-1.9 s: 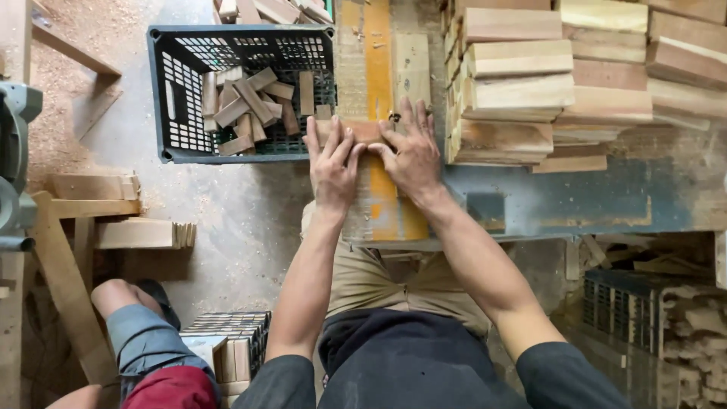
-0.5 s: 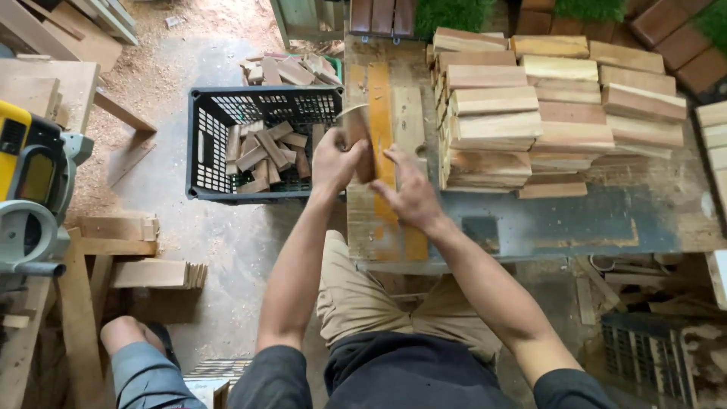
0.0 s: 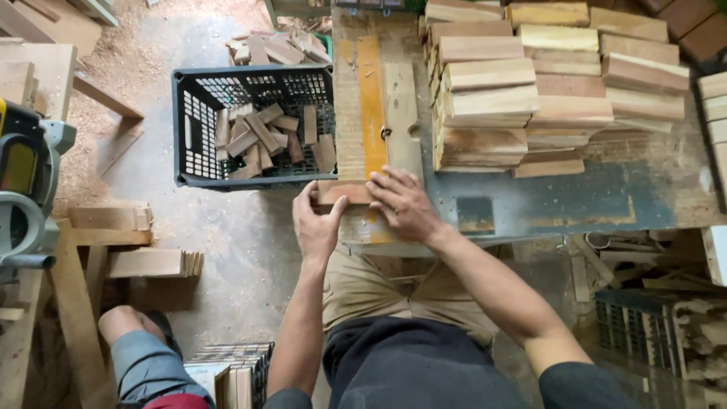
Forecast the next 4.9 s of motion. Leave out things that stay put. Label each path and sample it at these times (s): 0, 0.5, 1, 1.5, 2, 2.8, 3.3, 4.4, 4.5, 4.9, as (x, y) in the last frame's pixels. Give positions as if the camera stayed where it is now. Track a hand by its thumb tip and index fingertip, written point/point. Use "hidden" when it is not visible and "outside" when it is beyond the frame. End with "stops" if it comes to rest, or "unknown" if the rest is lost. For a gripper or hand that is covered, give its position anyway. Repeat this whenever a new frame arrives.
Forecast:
reddish-brown wooden slat: (350, 193) (355, 165) (350, 120) (352, 74) (359, 78) (290, 137) hidden hidden hidden hidden
tan wooden slat: (485, 143) (485, 143) (485, 143) (485, 143) (485, 143) (485, 143) (485, 143) (355, 171) (349, 168) (355, 187)
left hand: (345, 200)/(313, 183) (357, 174)/(350, 160) (356, 129)/(348, 113) (352, 82)/(346, 70) (356, 84)/(350, 80) (267, 162)/(254, 153) (360, 147)/(346, 134) (328, 188)/(310, 157) (320, 185)/(311, 160) (328, 204)/(336, 190)
right hand: (367, 206)/(365, 187) (364, 175)/(365, 158) (361, 131)/(360, 113) (357, 78)/(359, 64) (371, 81)/(391, 62) (339, 143)/(345, 103) (487, 160)/(492, 141) (386, 179)/(391, 140) (379, 173)/(379, 142) (366, 201)/(370, 177)

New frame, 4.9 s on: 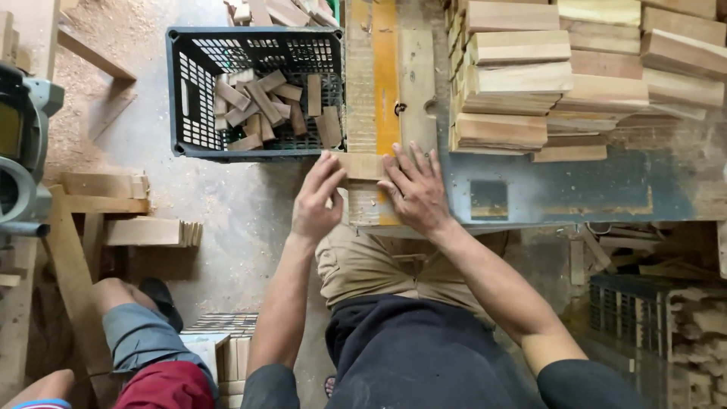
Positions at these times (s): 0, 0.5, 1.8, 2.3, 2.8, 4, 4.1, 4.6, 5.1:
tan wooden slat: (363, 167) (367, 138) (373, 39) (375, 29) (358, 163) (365, 106) (365, 99) (367, 53) (371, 29)
left hand: (336, 185)/(345, 170) (369, 147)/(357, 132) (365, 41)/(350, 15) (373, 41)/(369, 23) (344, 161)/(325, 138) (372, 112)/(356, 92) (371, 105)/(356, 84) (370, 59)/(355, 37) (364, 40)/(359, 11)
right hand: (377, 183)/(382, 157) (383, 148)/(389, 128) (387, 39)/(392, 21) (386, 59)/(397, 26) (380, 184)/(376, 155) (378, 113)/(384, 94) (378, 105)/(382, 88) (375, 54)/(379, 35) (382, 34)/(389, 4)

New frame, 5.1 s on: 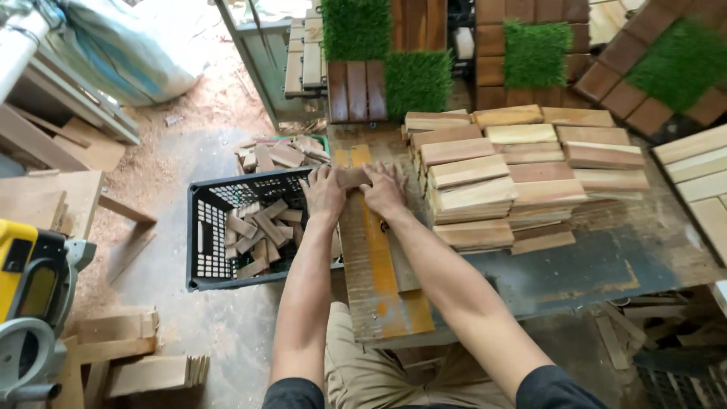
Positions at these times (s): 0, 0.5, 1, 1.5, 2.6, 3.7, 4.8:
tan wooden slat: (352, 177) (361, 224) (321, 288) (252, 240) hidden hidden hidden
pale wooden slat: (474, 233) (474, 233) (474, 233) (474, 233) (403, 257) (362, 269) (358, 194)
left hand: (347, 188)/(340, 169) (355, 229)/(357, 219) (312, 303)/(296, 279) (264, 263)/(229, 267) (381, 276)/(364, 260) (368, 277)/(354, 259) (356, 196)/(344, 182)
right hand: (360, 184)/(362, 163) (380, 220)/(386, 197) (346, 269)/(347, 251) (322, 256)/(314, 236) (442, 268)/(447, 253) (377, 277)/(375, 264) (361, 191)/(362, 181)

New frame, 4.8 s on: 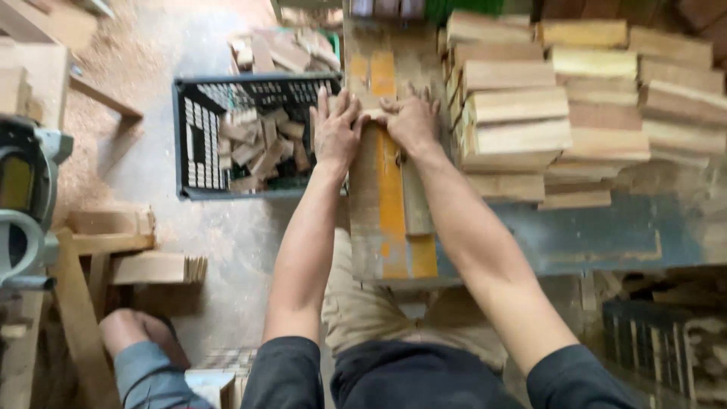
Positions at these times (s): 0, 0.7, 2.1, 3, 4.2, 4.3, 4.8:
pale wooden slat: (370, 115) (369, 112) (367, 160) (369, 94) (382, 181) (381, 186) (372, 203)
left hand: (370, 117)/(357, 98) (374, 129)/(362, 119) (375, 173)/(369, 156) (365, 103)/(361, 81) (358, 211)/(346, 181) (354, 216)/(338, 185) (331, 239)/(330, 225)
right hand: (376, 112)/(378, 98) (384, 162)/(395, 131) (381, 177)/(384, 157) (378, 106)/(378, 85) (421, 208)/(426, 190) (420, 222)/(428, 191) (406, 226)/(414, 204)

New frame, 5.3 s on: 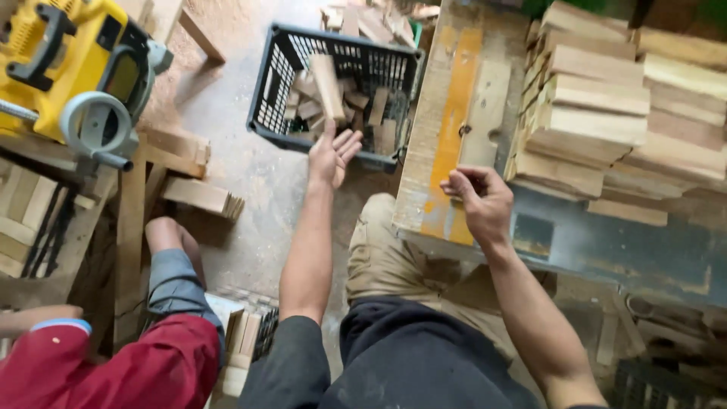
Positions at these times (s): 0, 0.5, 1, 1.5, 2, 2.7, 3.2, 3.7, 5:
pale wooden slat: (327, 89) (313, 81) (299, 73) stops
light wooden slat with rough edge: (560, 176) (560, 176) (552, 173) (439, 176) (420, 174) (416, 181) (423, 156) (429, 128) (429, 141)
left hand: (330, 119)/(337, 123) (463, 181)/(461, 166) (544, 189)/(530, 150) (418, 170)/(404, 152) (395, 170)/(387, 152) (391, 180)/(400, 175) (432, 162)/(430, 148) (440, 134)/(437, 118) (443, 140)/(425, 112)
right hand: (454, 174)/(459, 170) (584, 203)/(591, 195) (590, 205)/(618, 188) (479, 189)/(497, 164) (453, 182)/(468, 154) (431, 195)/(438, 176) (440, 165)/(449, 151) (447, 138)/(454, 124) (423, 166)/(448, 145)

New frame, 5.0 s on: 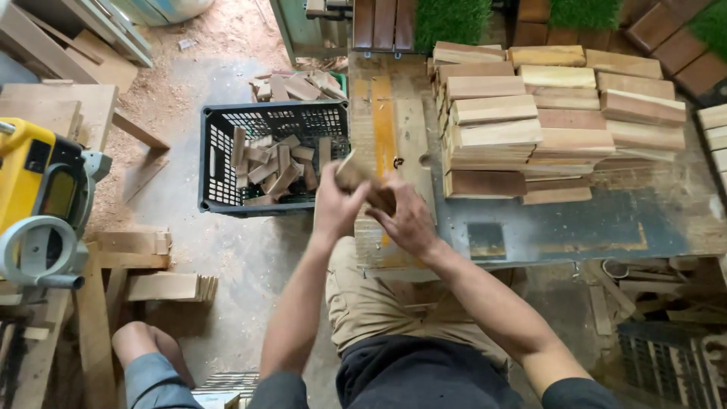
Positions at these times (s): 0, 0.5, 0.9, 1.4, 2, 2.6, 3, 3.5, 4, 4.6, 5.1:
light wooden slat with rough edge: (363, 185) (368, 216) (367, 184) (365, 160) (366, 138) (365, 125) (354, 176) (320, 178) hidden hidden hidden
dark brown wooden slat: (487, 184) (487, 184) (487, 184) (487, 184) (487, 184) (487, 184) (487, 184) (487, 184) (487, 184) (477, 186) (373, 204)
left hand: (371, 185)/(348, 164) (364, 219)/(362, 207) (374, 195)/(367, 178) (373, 173)/(365, 154) (372, 150)/(364, 132) (354, 124)/(352, 118) (310, 179)/(308, 160) (295, 191)/(284, 179) (381, 177)/(378, 165) (467, 207)/(455, 181) (354, 212)/(342, 202)
right hand: (361, 211)/(379, 186) (376, 227)/(381, 207) (374, 197)/(379, 180) (375, 172)/(378, 153) (375, 148)/(376, 130) (388, 128)/(382, 117) (390, 178)/(387, 159) (381, 192)/(380, 169) (449, 184)/(452, 169) (510, 209)/(524, 191) (395, 217)/(401, 204)

